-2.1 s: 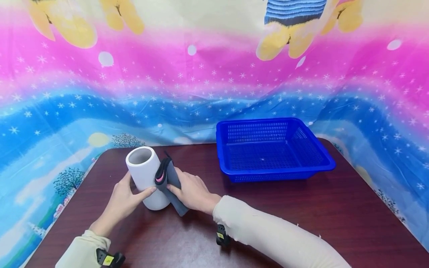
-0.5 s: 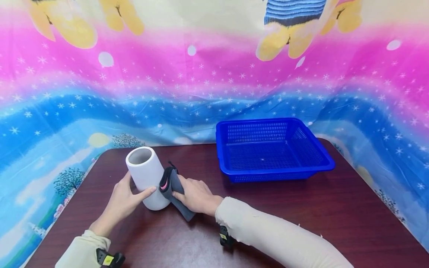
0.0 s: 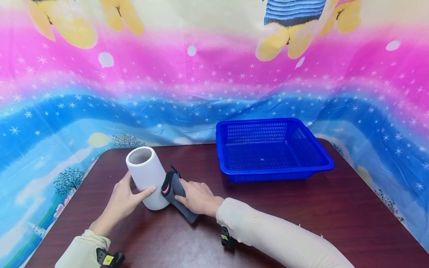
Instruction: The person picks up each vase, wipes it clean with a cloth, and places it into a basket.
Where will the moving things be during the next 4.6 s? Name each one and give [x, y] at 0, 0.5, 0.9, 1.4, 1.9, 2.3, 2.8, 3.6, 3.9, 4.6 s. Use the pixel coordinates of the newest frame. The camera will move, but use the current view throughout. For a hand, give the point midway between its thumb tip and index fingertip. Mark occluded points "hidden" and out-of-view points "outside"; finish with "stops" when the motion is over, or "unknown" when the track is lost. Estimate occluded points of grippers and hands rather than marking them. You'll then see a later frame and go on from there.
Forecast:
folded dark gray cloth: [178, 195] [180, 198] [181, 198] [182, 199] [184, 198] [187, 198] [190, 197] [192, 196] stops
right hand: [178, 192] [181, 198] [182, 197] [183, 195] [186, 196] [187, 195] [190, 194] [193, 192] stops

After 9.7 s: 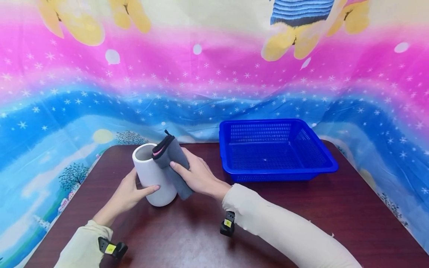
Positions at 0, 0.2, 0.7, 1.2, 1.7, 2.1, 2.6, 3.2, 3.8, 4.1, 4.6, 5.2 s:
folded dark gray cloth: [174, 164] [172, 165] [171, 166] [172, 170] [173, 172] [177, 178] [178, 181] [182, 189] [185, 193] [187, 195] [188, 194] [190, 192]
right hand: [173, 156] [170, 157] [168, 160] [170, 165] [171, 167] [174, 173] [175, 176] [180, 185] [185, 192] [186, 190] [188, 190] [191, 187]

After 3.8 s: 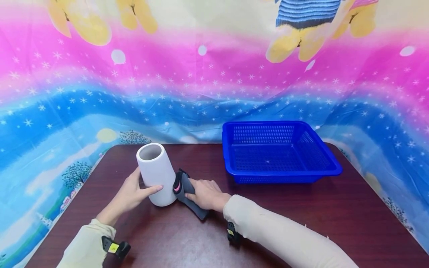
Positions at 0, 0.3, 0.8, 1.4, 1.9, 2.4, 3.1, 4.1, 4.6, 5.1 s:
folded dark gray cloth: [188, 194] [190, 195] [191, 194] [193, 192] [193, 189] [194, 173] [181, 161] [176, 167] [177, 169] [178, 175]
right hand: [188, 192] [189, 191] [191, 190] [194, 187] [195, 182] [195, 166] [182, 154] [173, 161] [174, 164] [176, 170]

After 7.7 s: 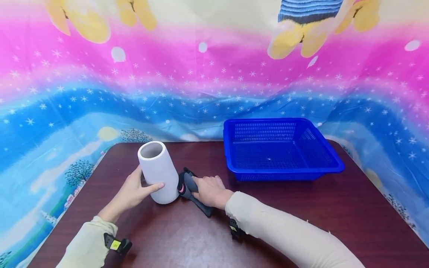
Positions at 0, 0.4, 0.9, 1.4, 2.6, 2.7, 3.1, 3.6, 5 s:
folded dark gray cloth: [193, 191] [195, 191] [198, 190] [195, 188] [194, 166] [192, 165] [185, 161] [176, 162] [178, 165]
right hand: [194, 190] [195, 189] [197, 186] [195, 183] [193, 159] [192, 158] [184, 154] [175, 157] [174, 163]

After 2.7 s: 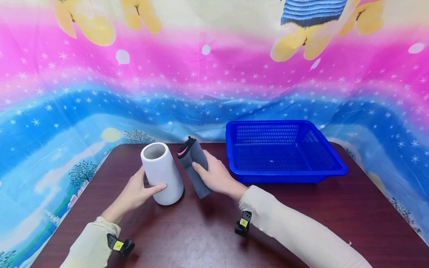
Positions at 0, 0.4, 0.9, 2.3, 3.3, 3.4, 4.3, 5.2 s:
folded dark gray cloth: [195, 166] [187, 162] [179, 163] [180, 166] [184, 176] [184, 176] [185, 179] [191, 188]
right hand: [194, 159] [187, 155] [178, 158] [177, 164] [182, 174] [182, 175] [182, 177] [188, 187]

